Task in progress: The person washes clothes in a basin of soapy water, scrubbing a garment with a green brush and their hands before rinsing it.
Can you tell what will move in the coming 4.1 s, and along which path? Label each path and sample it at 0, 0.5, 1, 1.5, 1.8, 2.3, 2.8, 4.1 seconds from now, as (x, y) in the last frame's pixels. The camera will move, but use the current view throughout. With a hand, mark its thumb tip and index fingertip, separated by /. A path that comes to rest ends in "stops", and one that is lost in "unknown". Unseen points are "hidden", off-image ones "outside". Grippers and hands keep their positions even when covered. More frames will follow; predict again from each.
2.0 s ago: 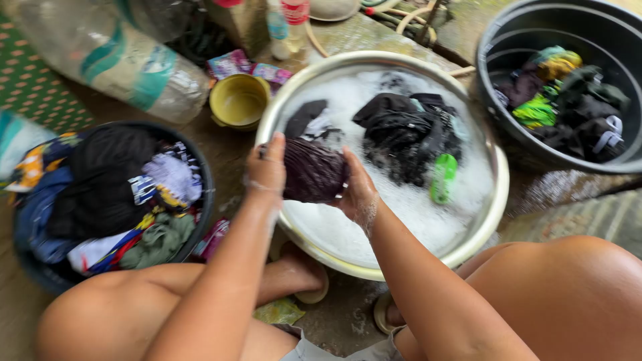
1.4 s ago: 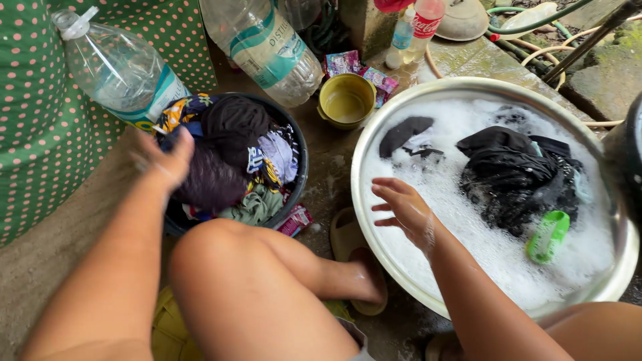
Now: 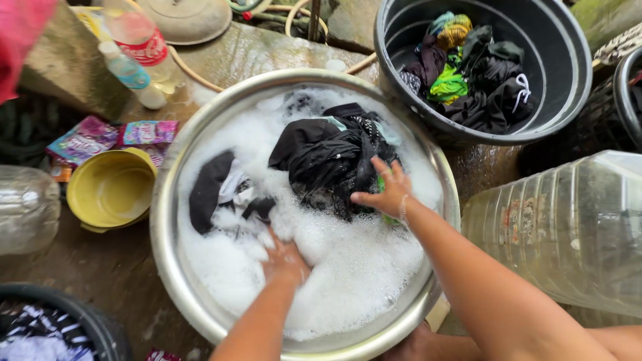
green scrub brush: (384, 191) (384, 224) (383, 257) (309, 139) (309, 139) (309, 139) hidden hidden
lilac and brown shorts: hidden hidden hidden hidden (307, 254) (299, 271) (369, 212) (324, 205)
black garment: (326, 165) (322, 206) (327, 241) (331, 283) (280, 264) (229, 220) stops
left hand: (319, 262)/(300, 227) (303, 201)/(298, 152) (334, 256)/(311, 231) (324, 302)/(310, 283) (259, 254)/(255, 221) (281, 276)/(310, 241) (351, 243)/(346, 206) (310, 151)/(328, 143)
right hand: (356, 202)/(376, 162) (338, 272)/(338, 266) (349, 249)/(339, 233) (352, 216)/(346, 177) (336, 259)/(325, 246) (317, 279)/(312, 280) (423, 165)/(430, 168) (385, 194)/(375, 181)

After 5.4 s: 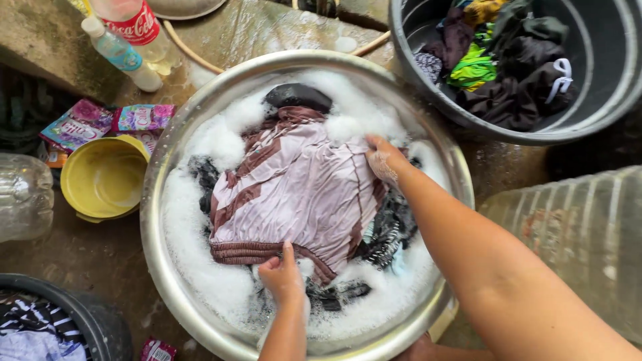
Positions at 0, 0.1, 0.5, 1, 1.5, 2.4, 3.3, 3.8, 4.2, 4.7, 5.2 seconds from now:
green scrub brush: hidden hidden (370, 203) hidden hidden (443, 137) (284, 238) (318, 209) (300, 213) (339, 184) (356, 161)
lilac and brown shorts: (296, 193) (295, 194) (293, 198) (297, 204) (308, 202) (308, 199) (325, 197) (306, 209) (310, 206) (300, 206) (308, 210)
left hand: (286, 243)/(278, 259) (280, 243)/(276, 257) (299, 218)/(296, 218) (249, 217)/(250, 194) (264, 217)/(270, 193) (221, 209)/(232, 186) (260, 238)/(279, 240) (250, 237)/(269, 233) (262, 243)/(270, 243) (244, 248)/(260, 245) (251, 253)/(261, 258)
right hand: (366, 148)/(362, 139) (358, 164)/(354, 156) (357, 226)/(364, 242) (362, 203)/(360, 211) (353, 202)/(350, 205) (418, 170)/(437, 153) (315, 222)/(320, 206) (316, 224)/(308, 205) (313, 212)/(324, 201) (333, 194)/(332, 186) (358, 172)/(358, 170)

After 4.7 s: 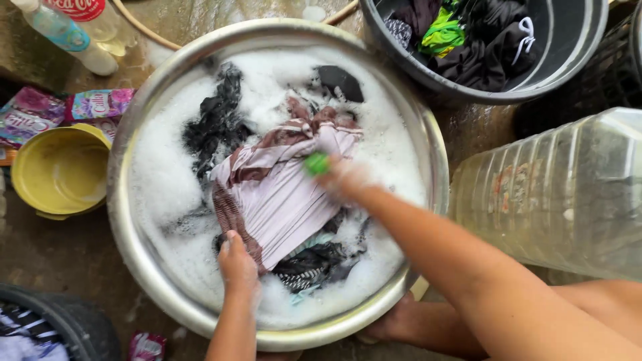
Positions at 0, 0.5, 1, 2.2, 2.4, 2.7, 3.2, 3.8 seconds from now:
green scrub brush: (317, 163) (334, 139) (347, 143) (263, 214) (341, 144) (270, 208) (274, 198) (342, 154)
lilac and brown shorts: (281, 191) (289, 194) (292, 187) (304, 185) (292, 202) (298, 194) (296, 210) (290, 208)
left hand: (227, 234)/(243, 231) (235, 238)/(246, 244) (242, 212)/(250, 208) (234, 211)/(251, 210) (229, 218)/(244, 215) (224, 223)/(243, 217) (220, 234)/(238, 227) (226, 193)/(243, 186)
right hand: (312, 175)/(311, 168) (335, 152)/(335, 151) (340, 157)/(358, 144) (279, 217)/(295, 201) (328, 157)/(339, 149) (280, 210)/(286, 196) (283, 207)/(286, 197) (326, 173)/(338, 164)

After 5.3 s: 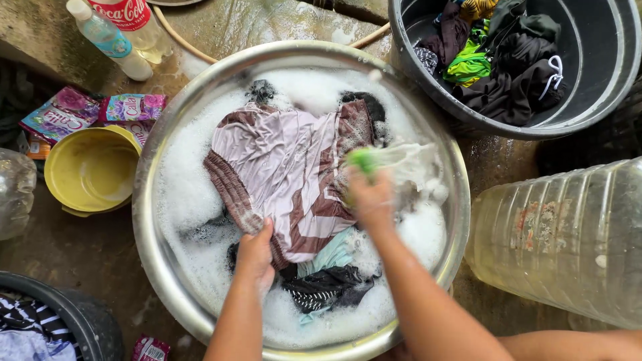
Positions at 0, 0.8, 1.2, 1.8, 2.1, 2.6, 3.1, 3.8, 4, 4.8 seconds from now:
green scrub brush: (361, 162) (307, 198) (304, 210) (334, 203) (275, 211) (370, 152) (452, 112) (377, 129) (287, 199) (293, 193)
lilac and brown shorts: (289, 175) (287, 177) (290, 178) (288, 185) (287, 179) (292, 190) (300, 172) (317, 196) (326, 187) (330, 195)
left hand: (270, 220)/(278, 223) (259, 232)/(264, 234) (270, 245)/(271, 255) (272, 247)/(278, 261) (271, 250)/(278, 265) (271, 231)/(273, 232) (204, 208)/(233, 145) (267, 203)/(283, 200) (277, 201)/(293, 196) (283, 222)/(282, 224)
right hand: (342, 177)/(349, 173) (313, 229)/(320, 216) (326, 238)/(325, 226) (345, 212)/(350, 207) (292, 217)/(301, 203) (340, 184)/(352, 149) (440, 147)/(436, 125) (358, 150)/(367, 142) (304, 201)/(308, 187) (332, 169)/(345, 160)

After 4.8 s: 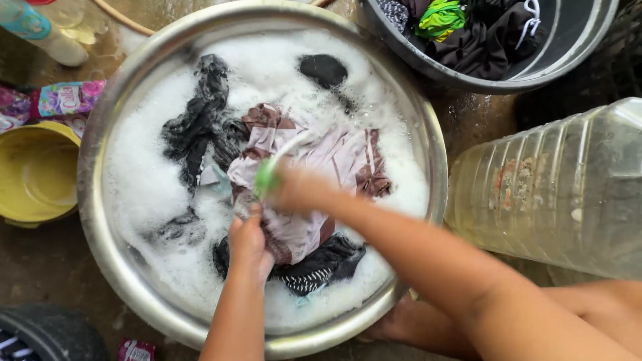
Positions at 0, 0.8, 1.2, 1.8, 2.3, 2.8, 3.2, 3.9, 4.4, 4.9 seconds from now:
green scrub brush: (266, 178) (345, 119) (407, 105) (352, 117) (358, 123) (341, 153) (310, 165) (350, 107) (352, 92) (268, 99)
lilac and brown shorts: (306, 175) (308, 197) (294, 172) (305, 190) (308, 196) (314, 196) (313, 190) (290, 211) (292, 209) (362, 140)
left hand: (259, 210)/(259, 212) (263, 179)/(277, 164) (214, 202)/(227, 181) (235, 220)/(254, 211) (245, 224)/(266, 222) (265, 194)/(273, 202) (256, 187)/(270, 191) (215, 214)/(242, 209) (235, 234)/(241, 235) (357, 135)/(375, 103)
right hand: (304, 148)/(318, 137) (331, 145)/(335, 127) (389, 108)/(403, 103) (343, 139)/(349, 133) (348, 133)/(357, 128) (331, 160)/(348, 145) (308, 172)/(320, 162) (335, 124)/(347, 113) (338, 105)/(351, 88) (403, 128)/(359, 114)

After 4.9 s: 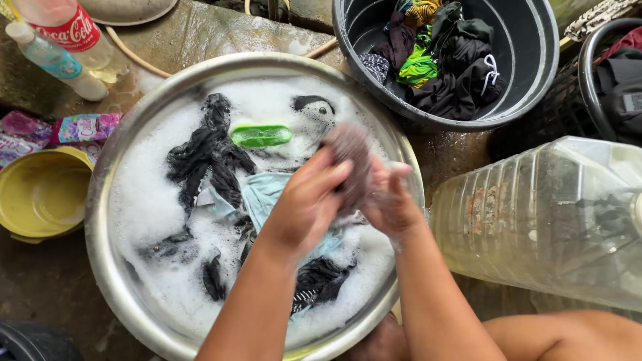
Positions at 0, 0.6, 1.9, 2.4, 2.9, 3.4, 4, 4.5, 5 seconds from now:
lilac and brown shorts: (348, 170) (323, 163) (372, 215) (617, 190) (351, 237) (341, 232) (332, 228) (338, 233) (355, 245)
left hand: (342, 166)/(358, 141) (329, 204)/(328, 173) (283, 199)/(284, 196) unknown
right hand: (382, 162)/(347, 149) (334, 186)/(338, 155) (460, 186)/(465, 173) outside (375, 231)/(366, 197) (342, 226)/(338, 207) (346, 220)/(341, 210) (358, 273)/(354, 261) (420, 250)/(396, 213)

